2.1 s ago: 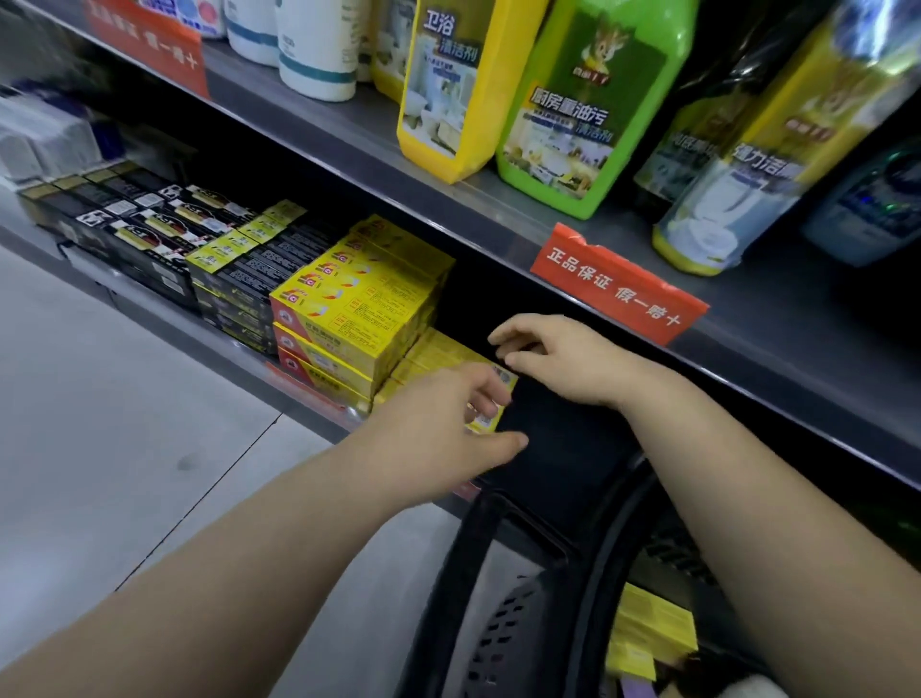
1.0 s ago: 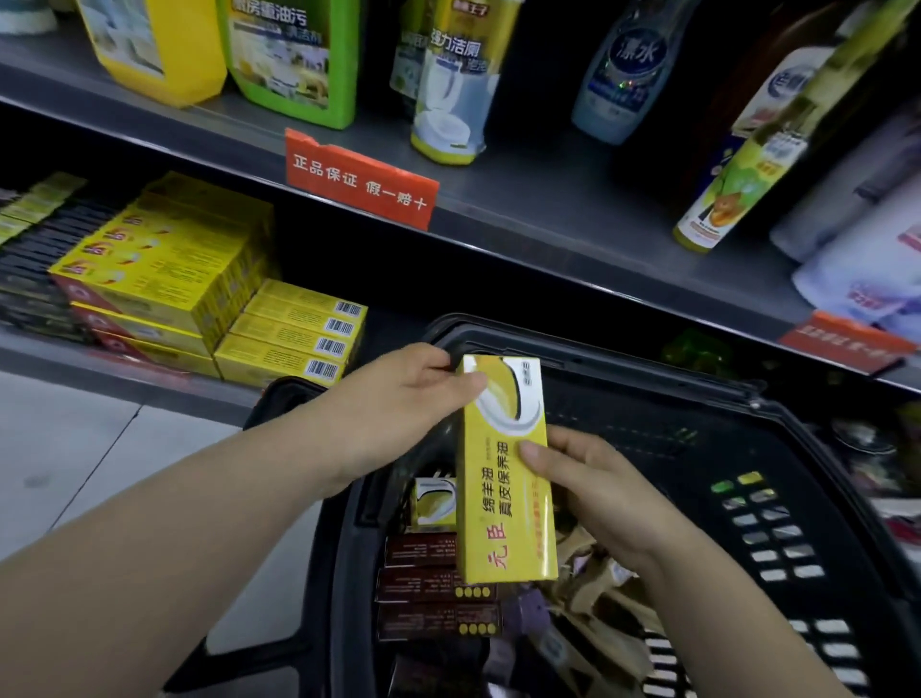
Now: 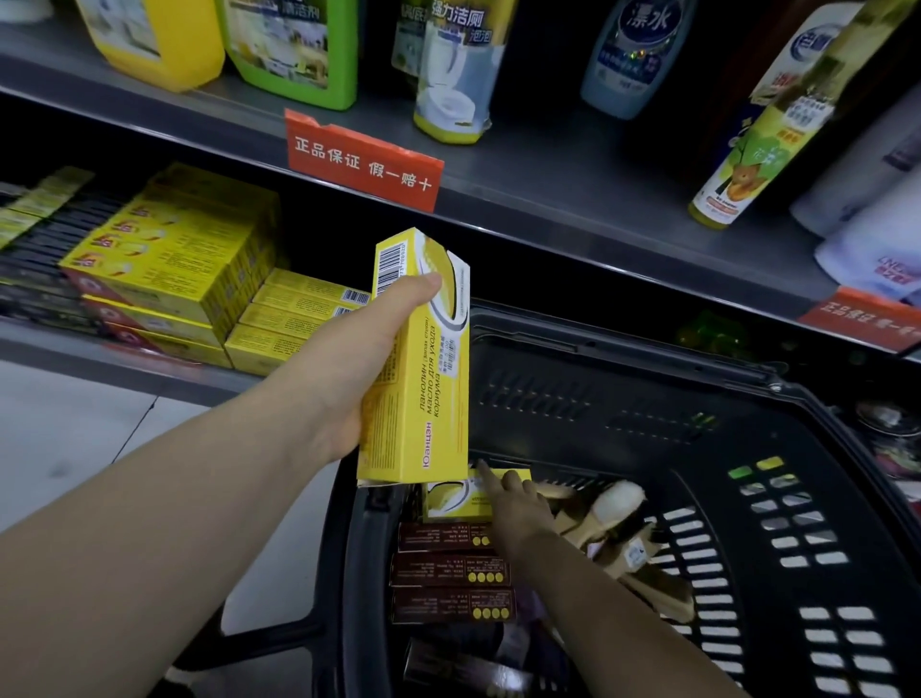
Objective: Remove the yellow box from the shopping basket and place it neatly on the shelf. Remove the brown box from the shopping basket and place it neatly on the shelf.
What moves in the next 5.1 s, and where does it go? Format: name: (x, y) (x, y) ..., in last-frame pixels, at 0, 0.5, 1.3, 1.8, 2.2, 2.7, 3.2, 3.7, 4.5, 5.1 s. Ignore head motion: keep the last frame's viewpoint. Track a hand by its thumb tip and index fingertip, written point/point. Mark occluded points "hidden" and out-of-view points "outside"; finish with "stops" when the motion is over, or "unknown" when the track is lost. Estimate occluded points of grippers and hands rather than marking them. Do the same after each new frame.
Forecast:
yellow shoe polish box: (417, 360) (422, 359) (314, 354) (163, 309) (182, 353) (240, 349) (258, 353) (269, 340) (358, 229) (325, 262)
yellow shoe polish box: (468, 495) (534, 466) (411, 329) (302, 289) (283, 304) (357, 256) (330, 268) (324, 274) stops
left hand: (416, 296)/(430, 304) (427, 272)/(440, 311) (369, 232)/(355, 266) (139, 236)/(147, 272) (222, 248)/(256, 287) (245, 296)/(235, 321) (259, 304)/(248, 325) (275, 298)/(266, 318) (317, 329)/(293, 301) (312, 293)/(312, 282)
right hand: (503, 517)/(485, 453) (524, 487)/(538, 454) (413, 341)/(395, 276) (302, 283)/(287, 274) (251, 293)/(246, 245) (374, 217)/(378, 223) (345, 280)/(356, 250) (314, 300)/(255, 231) (382, 236)/(391, 229) (363, 282)/(359, 268)

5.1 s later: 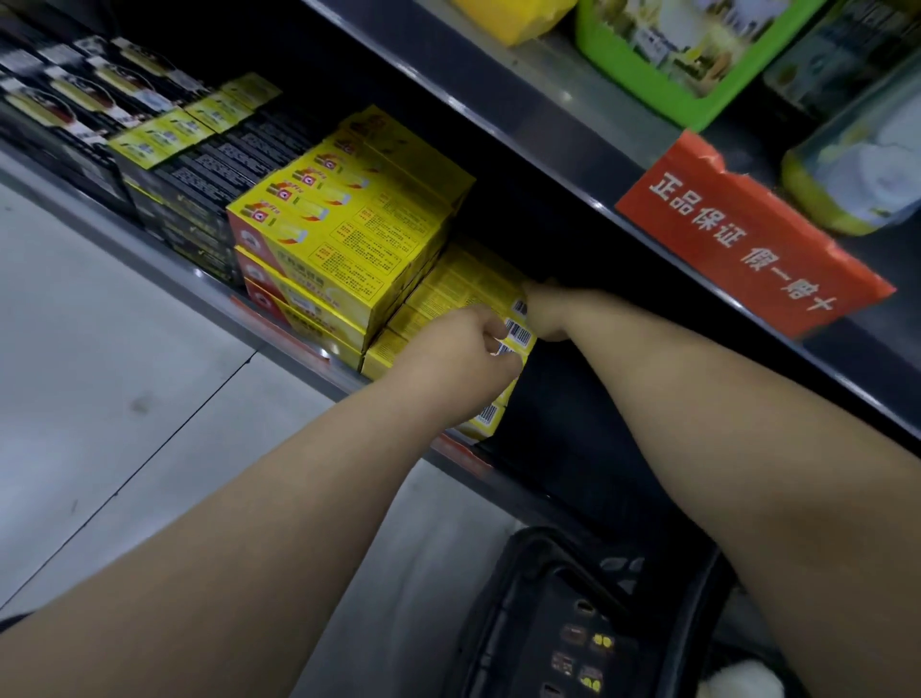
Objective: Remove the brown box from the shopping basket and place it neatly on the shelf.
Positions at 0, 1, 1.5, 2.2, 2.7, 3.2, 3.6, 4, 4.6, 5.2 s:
left hand: (516, 348)/(510, 325) outside outside outside outside (779, 696)/(699, 604) outside/(786, 670) outside outside outside
right hand: (532, 316)/(526, 293) outside unknown

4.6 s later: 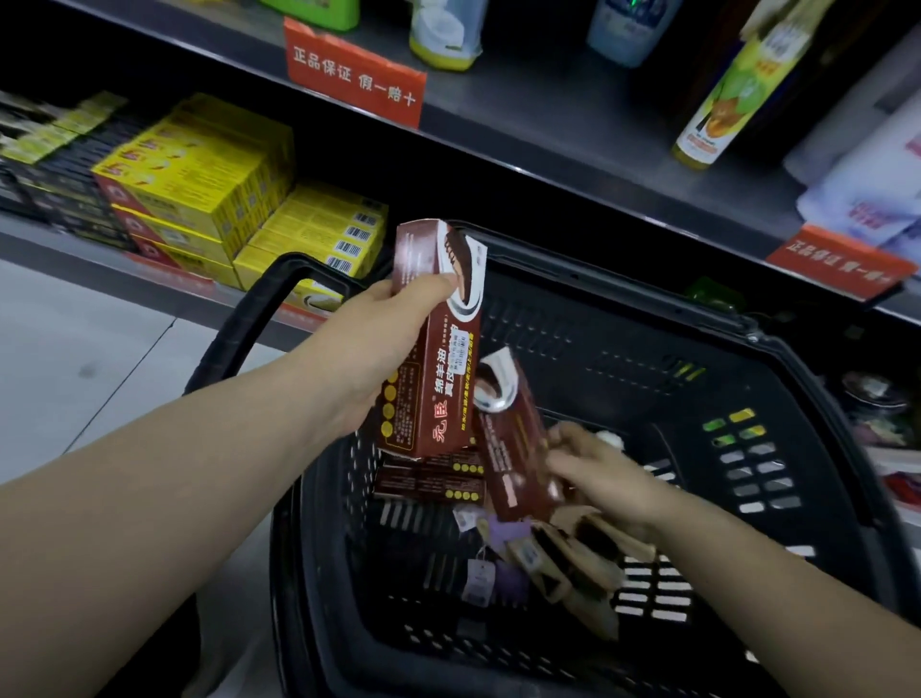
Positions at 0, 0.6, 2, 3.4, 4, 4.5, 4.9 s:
brown shoe polish box: (433, 341) (437, 386) (287, 312) (288, 257) (372, 244) (403, 279) (393, 279)
brown shoe polish box: (515, 436) (495, 338) (446, 275) (403, 320) (382, 301) (395, 306) (398, 311)
left hand: (457, 279)/(448, 297) (479, 262)/(454, 304) (283, 233)/(315, 281) (278, 227)/(284, 246) (330, 206)/(327, 219) (368, 311)/(366, 267) (369, 303)/(365, 269)
right hand: (522, 461)/(526, 453) (482, 419)/(514, 316) (430, 186)/(437, 209) (421, 341)/(423, 306) (396, 248)/(400, 235) (429, 304)/(428, 283) (424, 338)/(424, 286)

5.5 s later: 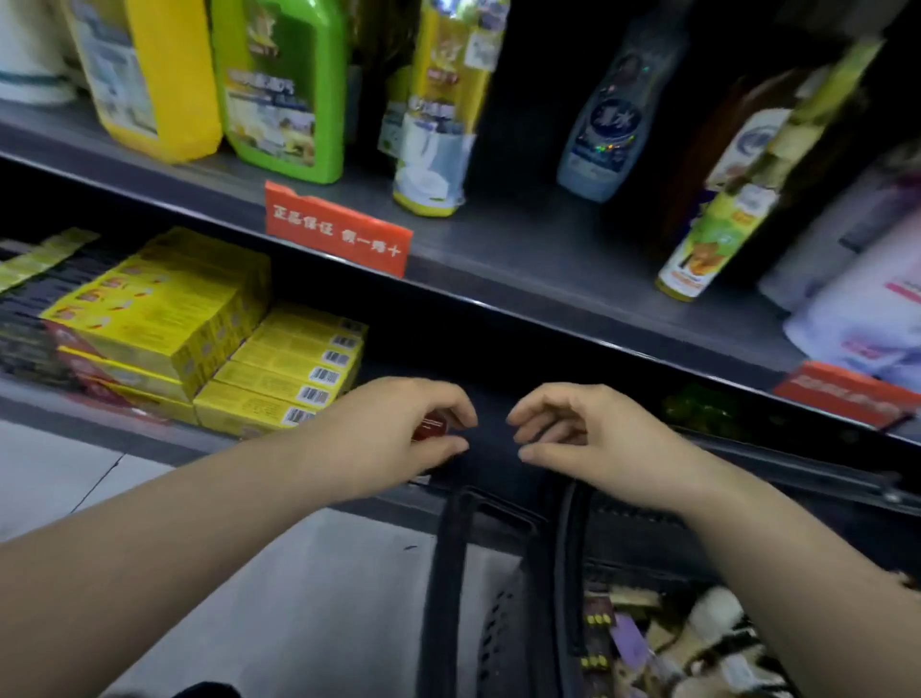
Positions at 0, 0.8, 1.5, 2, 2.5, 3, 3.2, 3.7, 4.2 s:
brown shoe polish box: (407, 431) (499, 487) stops
brown shoe polish box: hidden (519, 690) (742, 685) (702, 634) (589, 535) (609, 560) (670, 592) (744, 617) (759, 529)
brown shoe polish box: (503, 611) (503, 611) (503, 611) (503, 611) (511, 641) (643, 590) (765, 568) (830, 534) (658, 559)
left hand: (472, 443)/(483, 424) (663, 673)/(660, 659) (684, 579)/(658, 534) (801, 597)/(681, 565) (581, 448)/(584, 441) (596, 456)/(596, 491) (665, 473)/(650, 529) (719, 499)/(720, 543) (798, 557)/(751, 561)
right hand: (513, 459)/(505, 432) (562, 685)/(537, 649) (780, 688)/(731, 667) (711, 628)/(690, 630) (576, 670)/(553, 614) (689, 619)/(706, 617) (885, 614)/(833, 629) outside (865, 620)/(894, 558)

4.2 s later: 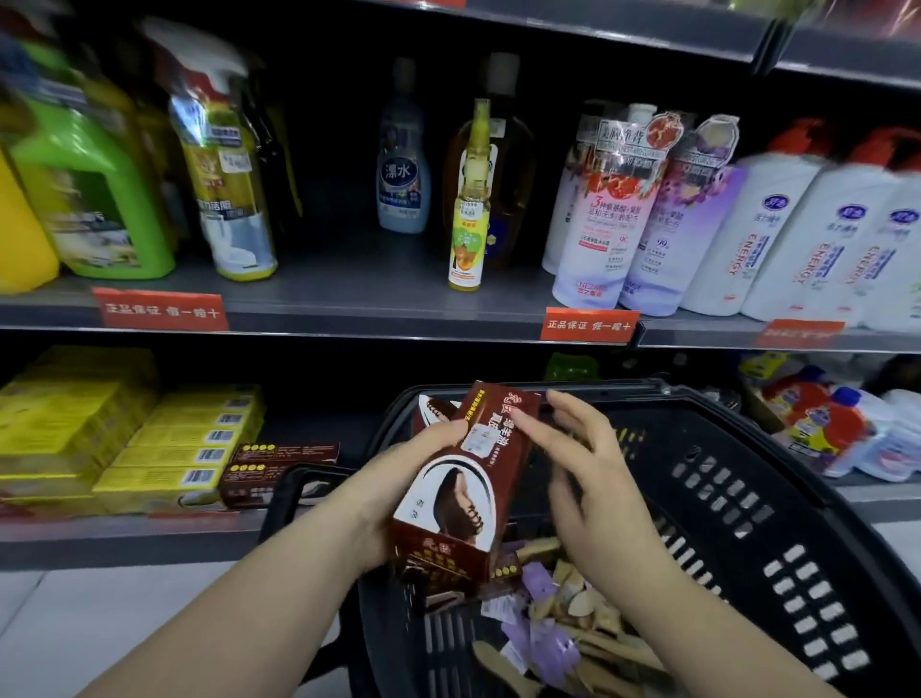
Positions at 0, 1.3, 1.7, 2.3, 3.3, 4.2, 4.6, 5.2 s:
brown shoe polish box: (429, 417) (420, 549) (324, 492) (297, 489) (127, 495) (137, 470) (170, 470) (193, 455)
brown shoe polish box: (468, 482) (483, 507) (383, 439) (349, 439) (185, 461) (181, 452) (211, 451) (313, 396)
brown shoe polish box: (504, 567) hidden (445, 578) (473, 495) (265, 417) (281, 434) (293, 433) (293, 433)
left hand: (470, 430)/(478, 450) (501, 479)/(472, 483) (371, 407)/(376, 423) (345, 403)/(343, 425) (183, 412)/(154, 439) (163, 427)/(140, 439) (202, 427)/(200, 434) (190, 434)/(189, 441)
right hand: (543, 460)/(505, 409) (546, 425)/(514, 442) (479, 571)/(471, 540) (469, 505)/(466, 465) (261, 416)/(266, 413) (291, 448)/(284, 426) (213, 445)/(205, 383) (318, 377)/(322, 380)

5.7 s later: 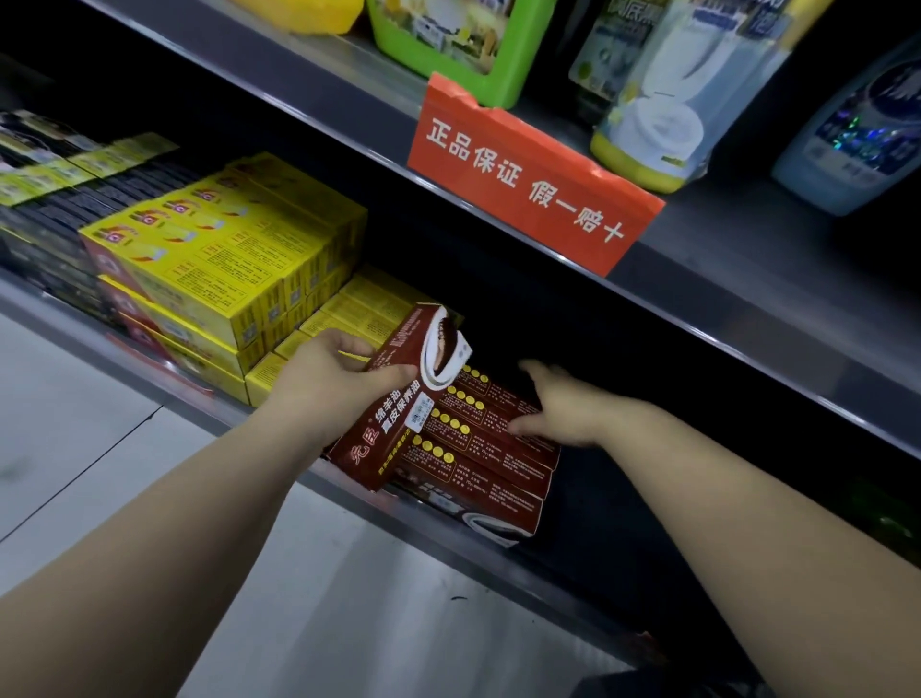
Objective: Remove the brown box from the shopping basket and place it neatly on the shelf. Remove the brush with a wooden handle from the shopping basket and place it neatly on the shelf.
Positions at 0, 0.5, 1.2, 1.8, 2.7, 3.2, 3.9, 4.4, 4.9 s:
brown shoe polish box: (401, 396) (546, 337) (506, 373) stops
left hand: (416, 362)/(377, 351) (470, 413)/(455, 347) (479, 486)/(490, 417) (543, 463)/(554, 413) outside outside outside outside outside
right hand: (505, 426)/(511, 358) (566, 326)/(568, 308) (531, 420)/(541, 406) (615, 428)/(597, 406) outside outside outside outside outside

